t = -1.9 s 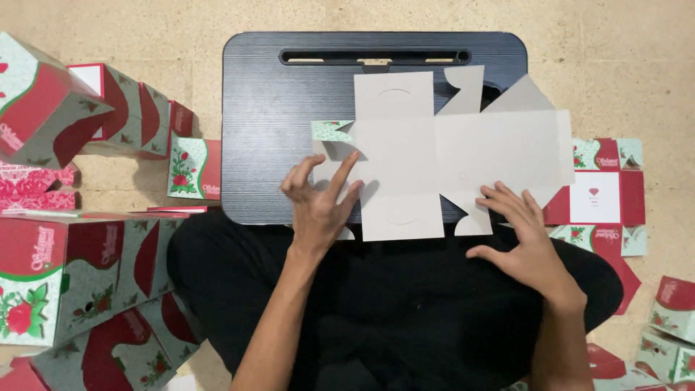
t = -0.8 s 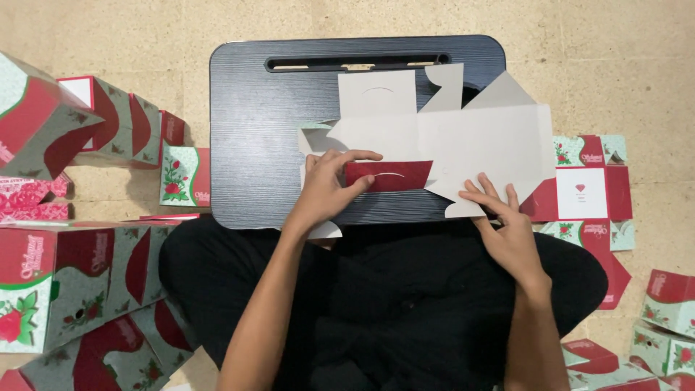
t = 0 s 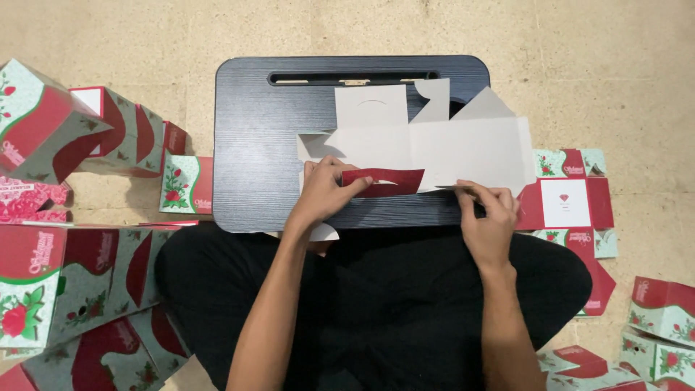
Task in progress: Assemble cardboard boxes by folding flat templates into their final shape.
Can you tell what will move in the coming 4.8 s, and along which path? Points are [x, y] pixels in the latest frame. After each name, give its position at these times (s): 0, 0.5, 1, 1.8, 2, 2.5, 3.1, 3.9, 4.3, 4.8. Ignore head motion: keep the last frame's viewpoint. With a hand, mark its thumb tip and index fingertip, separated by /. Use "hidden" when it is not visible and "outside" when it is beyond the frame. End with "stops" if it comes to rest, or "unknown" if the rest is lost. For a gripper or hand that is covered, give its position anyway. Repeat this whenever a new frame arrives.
red and green floral cardboard box: [413, 155] [420, 154] [418, 153] [416, 150] [410, 149] [406, 149] [404, 146] [390, 140] [394, 135] [398, 132]
left hand: [368, 182]/[364, 181] [370, 181]/[363, 181] [373, 183]/[367, 184] [375, 190]/[370, 190] [376, 189]/[368, 191] [380, 192]/[372, 194] [306, 165]/[322, 152] [335, 189]/[331, 183] [363, 176]/[364, 170] [385, 178]/[384, 164]
right hand: [462, 192]/[462, 184] [448, 181]/[440, 165] [431, 183]/[425, 163] [424, 187]/[405, 183] [415, 189]/[396, 180] [419, 189]/[403, 165] [419, 177]/[412, 166] [402, 173]/[398, 181] stops

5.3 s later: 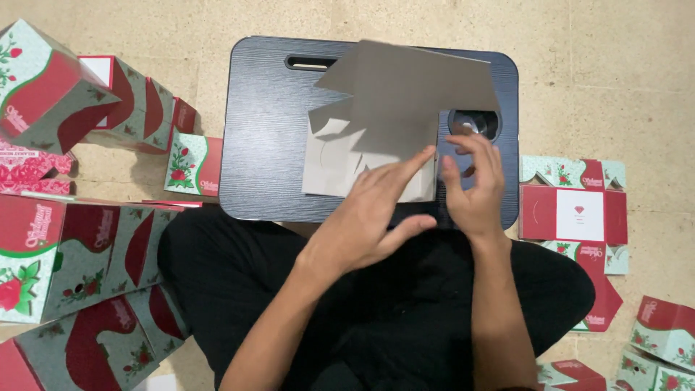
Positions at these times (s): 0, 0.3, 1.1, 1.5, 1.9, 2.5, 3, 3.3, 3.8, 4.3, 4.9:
red and green floral cardboard box: [386, 130] [388, 137] [382, 179] [380, 157] [377, 150] [372, 143] [373, 136] [375, 127] [380, 120] [378, 119] [386, 117]
left hand: [438, 224]/[430, 147] [411, 192]/[415, 170] [426, 149]/[416, 135] [371, 172]/[386, 161] [341, 202]/[371, 186] [334, 220]/[366, 187] [349, 193]/[358, 192] [368, 171]/[371, 172] [379, 166]/[380, 119] [387, 168]/[388, 117] [393, 168]/[394, 113]
right hand: [444, 157]/[447, 139] [437, 159]/[445, 138] [412, 228]/[392, 233] [414, 223]/[403, 216] [400, 227]/[417, 205] [417, 209]/[403, 203] [434, 206]/[407, 193] [442, 205]/[423, 208] [448, 163]/[440, 149] [453, 152]/[442, 135] [458, 153]/[445, 131]

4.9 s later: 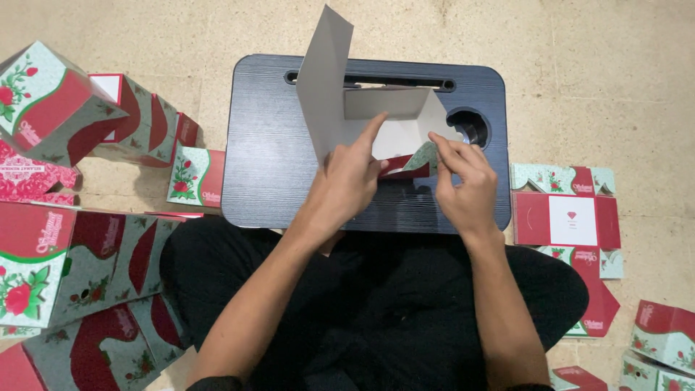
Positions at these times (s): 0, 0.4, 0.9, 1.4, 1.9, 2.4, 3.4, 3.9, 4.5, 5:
red and green floral cardboard box: [375, 122] [374, 121] [378, 135] [379, 135] [361, 131] [382, 129] [382, 147] [382, 162] [386, 151] [382, 149]
left hand: [382, 167]/[382, 117] [388, 169]/[390, 121] [406, 238]/[429, 223] [336, 219]/[353, 210] [353, 175]/[346, 180] [361, 179]/[358, 187] [334, 158]/[347, 144] [341, 149]/[353, 138] [344, 153]/[341, 165] [315, 155]/[326, 126]
right hand: [444, 154]/[430, 133] [424, 164]/[398, 152] [409, 181]/[393, 176] [402, 172]/[389, 171] [393, 169]/[382, 168] [382, 180]/[373, 173] [424, 154]/[432, 127] [413, 154]/[422, 129] [467, 125]/[466, 116] [456, 135]/[455, 120]

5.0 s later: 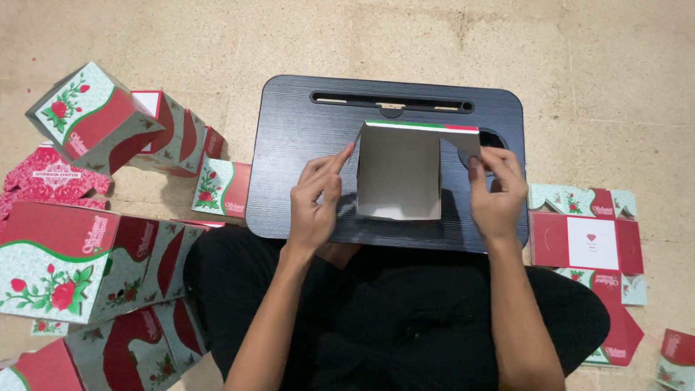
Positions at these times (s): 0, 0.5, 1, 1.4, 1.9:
left hand: [338, 174]/[350, 147] [342, 195]/[345, 161] [342, 191]/[352, 168] [379, 219]/[358, 173] [371, 210]/[363, 187]
right hand: [474, 159]/[473, 145] [455, 192]/[447, 157] [464, 207]/[445, 164] [448, 193]/[445, 173] [437, 195]/[442, 182]

